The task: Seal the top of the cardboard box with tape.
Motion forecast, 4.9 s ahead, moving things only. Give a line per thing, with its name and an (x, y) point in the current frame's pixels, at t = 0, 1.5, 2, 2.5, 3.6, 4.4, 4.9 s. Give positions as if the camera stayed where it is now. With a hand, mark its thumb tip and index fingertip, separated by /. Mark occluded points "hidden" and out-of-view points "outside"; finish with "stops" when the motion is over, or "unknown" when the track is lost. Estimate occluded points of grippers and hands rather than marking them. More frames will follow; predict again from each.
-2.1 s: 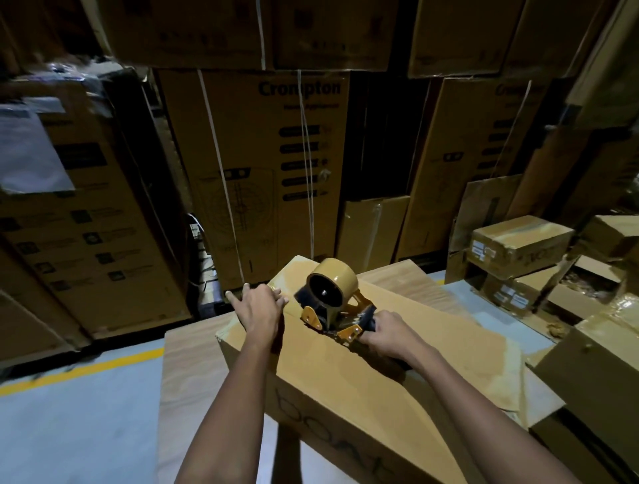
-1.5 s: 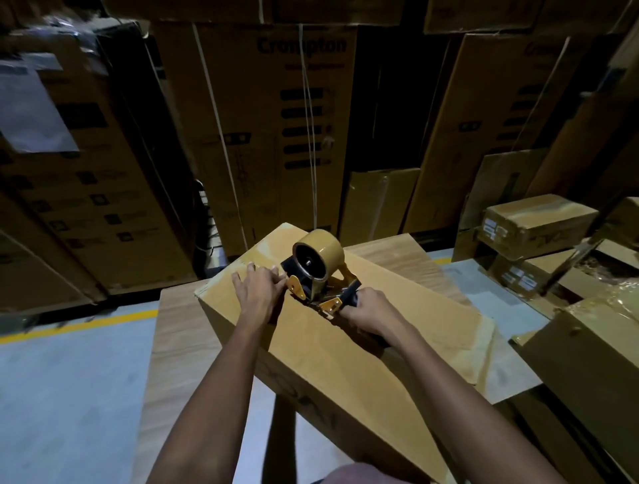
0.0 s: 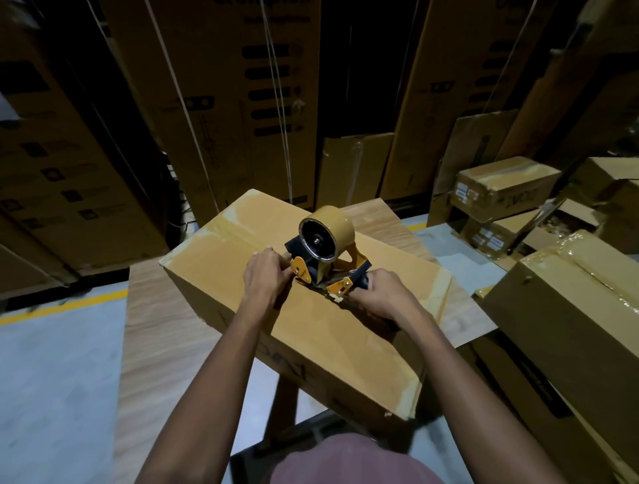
long brown cardboard box: (305, 299) (294, 294) (298, 303) (308, 311) (316, 308) (323, 308) (332, 313)
orange and black tape dispenser: (327, 254) (378, 285) (410, 302) (418, 301) (484, 328) (502, 347) (505, 361)
left hand: (293, 265)/(286, 268) (339, 292)/(332, 295) (351, 293)/(339, 286) (366, 305)/(358, 306) (409, 321)/(401, 317) (427, 331)/(414, 326) (445, 337)/(419, 327)
right hand: (347, 290)/(358, 298) (406, 323)/(415, 325) (443, 342)/(454, 346) (444, 345)/(458, 352) (511, 380)/(539, 394) (515, 400)/(528, 407) (519, 412)/(547, 425)

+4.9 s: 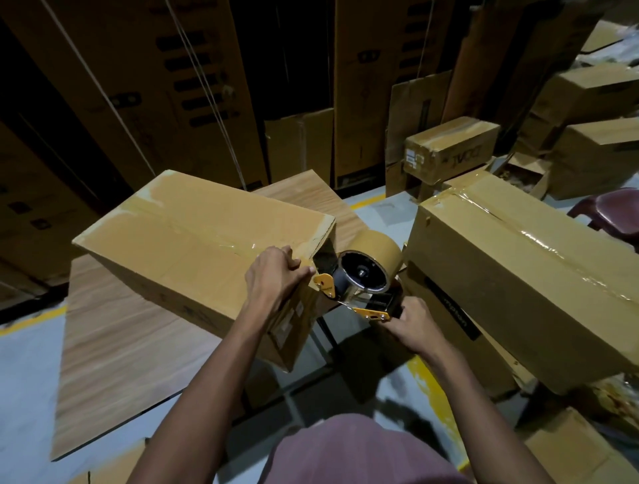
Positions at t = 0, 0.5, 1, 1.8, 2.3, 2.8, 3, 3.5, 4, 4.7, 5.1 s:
long brown cardboard box: (205, 257) (208, 255) (209, 251) (207, 250) (204, 248) (201, 247) (201, 248) (196, 247) (197, 246) (196, 245) (207, 245)
orange and black tape dispenser: (361, 279) (366, 281) (362, 290) (360, 293) (358, 299) (359, 303) (362, 304) (363, 308) (363, 307) (387, 299) (397, 257)
left hand: (311, 267)/(295, 264) (313, 283)/(322, 264) (315, 277)/(314, 237) (311, 283)/(314, 234) (315, 279)/(312, 238) (313, 278)/(312, 240) (307, 279)/(312, 238) (304, 278)/(314, 266) (305, 282)/(313, 268) (310, 273)/(319, 272) (332, 274)/(347, 228)
right hand: (374, 319)/(390, 324) (380, 328)/(385, 333) (377, 331)/(395, 335) (363, 330)/(378, 329) (356, 332)/(374, 336) (355, 334)/(380, 326) (358, 338)/(388, 325) (355, 338)/(381, 333) (356, 341)/(372, 338) (363, 332)/(361, 336) (373, 278)/(376, 281)

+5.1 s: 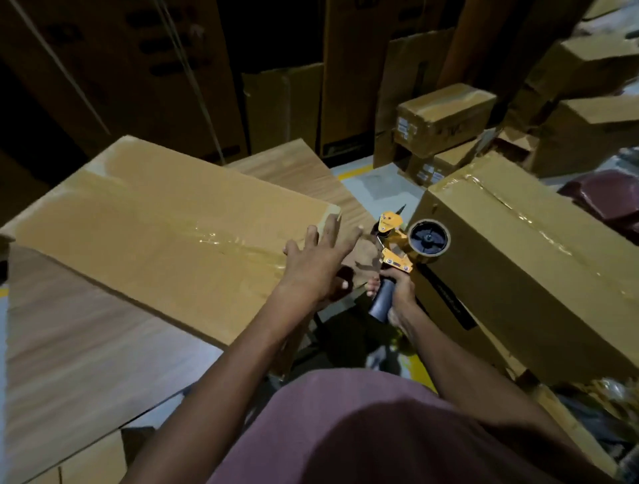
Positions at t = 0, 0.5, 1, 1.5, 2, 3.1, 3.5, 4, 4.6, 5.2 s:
long brown cardboard box: (185, 245) (231, 240) (233, 238) (233, 241) (206, 245) (163, 250) (182, 253) (180, 249) (150, 246) (119, 244)
orange and black tape dispenser: (405, 251) (371, 237) (365, 240) stops
left hand: (339, 277)/(358, 224) (322, 262)/(278, 219) (330, 264)/(271, 229) (281, 251)/(267, 247) (223, 248)/(223, 239) (94, 227)/(62, 213) (97, 227)/(68, 213) (95, 225)/(66, 211) (95, 228)/(71, 215) (211, 245)/(207, 220)
right hand: (379, 275)/(383, 280) (352, 252)/(354, 257) (337, 268)/(344, 278) (308, 228)/(297, 209) (233, 252)/(223, 233) (143, 237)/(149, 211) (86, 205)/(92, 187) (52, 191)/(60, 172) (195, 252)/(205, 230) (216, 258)/(246, 229)

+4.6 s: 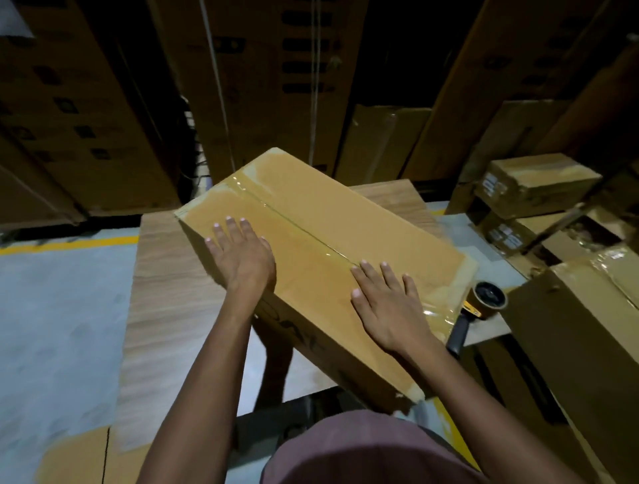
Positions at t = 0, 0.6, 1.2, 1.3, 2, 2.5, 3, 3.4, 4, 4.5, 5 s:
long brown cardboard box: (324, 274) (314, 267) (309, 257) (309, 254) (268, 274) (214, 298) (221, 327) (230, 326) (227, 336) stops
orange and black tape dispenser: (477, 309) (477, 309) (477, 309) (477, 309) (477, 309) (477, 309) (477, 309) (478, 303) (486, 307) (497, 258) (444, 238)
left hand: (258, 236)/(238, 218) (362, 283)/(357, 255) (424, 268)/(418, 239) (438, 257)/(435, 226) (385, 216)/(368, 201) (324, 223)/(308, 207) (354, 247)/(339, 225) (452, 282)/(432, 265) (486, 274)/(481, 280) (428, 234)/(431, 260) (404, 220)/(401, 245)
right hand: (356, 288)/(356, 264) (372, 299)/(394, 274) (420, 311)/(454, 282) (421, 310)/(463, 280) (418, 270)/(429, 237) (398, 300)/(401, 284) (412, 270)/(401, 266) (466, 320)/(481, 318) (461, 308)/(469, 314) (516, 304)/(487, 294) (439, 300)/(434, 293)

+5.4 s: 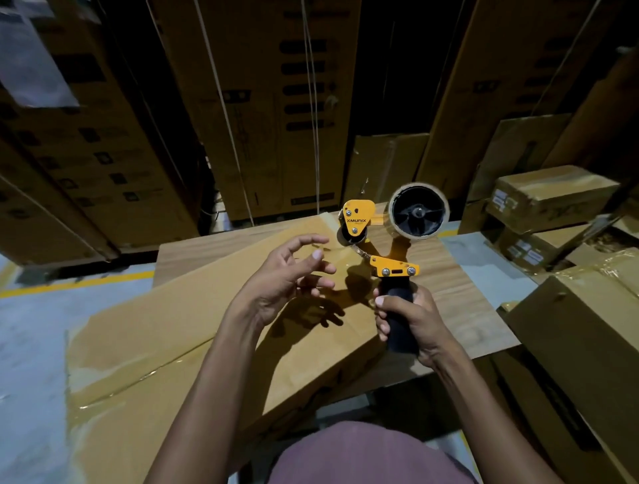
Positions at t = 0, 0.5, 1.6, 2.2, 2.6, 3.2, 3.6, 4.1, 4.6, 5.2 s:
long brown cardboard box: (225, 344) (225, 344) (245, 340) (240, 340) (236, 343) (237, 335) stops
orange and black tape dispenser: (393, 247) (389, 238) (364, 204) (366, 205) (366, 206) (375, 213) (368, 207) (373, 216) (381, 225) (389, 237)
left hand: (324, 253)/(327, 241) (312, 231)/(310, 238) (322, 211)/(328, 203) (329, 209)/(326, 202) (326, 208)/(318, 213) (333, 207)/(322, 209) (331, 216)/(330, 215) (337, 222)/(329, 219) (346, 229)/(329, 224) (355, 239)/(331, 217)
right hand: (374, 301)/(373, 294) (369, 291)/(374, 289) (363, 244)/(368, 244) (362, 239)/(366, 241) (363, 240)/(366, 241) (382, 250)/(384, 248) (380, 247)/(387, 246) (389, 258)/(395, 255) (401, 272)/(406, 265) (406, 284)/(411, 280)

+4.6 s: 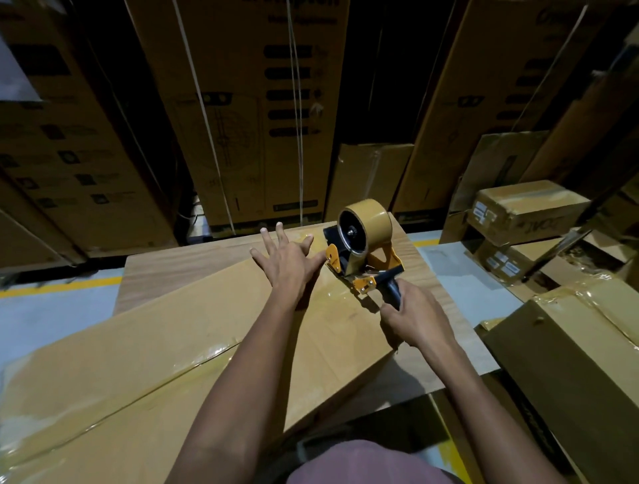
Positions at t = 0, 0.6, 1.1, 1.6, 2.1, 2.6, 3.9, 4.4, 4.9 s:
long brown cardboard box: (200, 359) (200, 361) (201, 369) (212, 383) (206, 365) (207, 359) (223, 373) (229, 370) (236, 366)
orange and black tape dispenser: (363, 251) (371, 265) (387, 290) (394, 292) (400, 295) (414, 314) (452, 360) (468, 376) (476, 388)
left hand: (327, 251)/(309, 244) (337, 263)/(312, 237) (339, 261)/(311, 243) (340, 267)/(330, 255) (349, 278)/(330, 264) (369, 295)/(330, 261) (385, 314)/(363, 280) (388, 317)/(407, 302) (403, 336)/(420, 331)
right hand: (383, 303)/(389, 295) (389, 316)/(393, 313) (400, 342)/(416, 353) (405, 345)/(416, 343) (411, 354)/(420, 360) (406, 374)/(417, 371) (464, 439)/(471, 454) (459, 457)/(457, 445) outside/(479, 470)

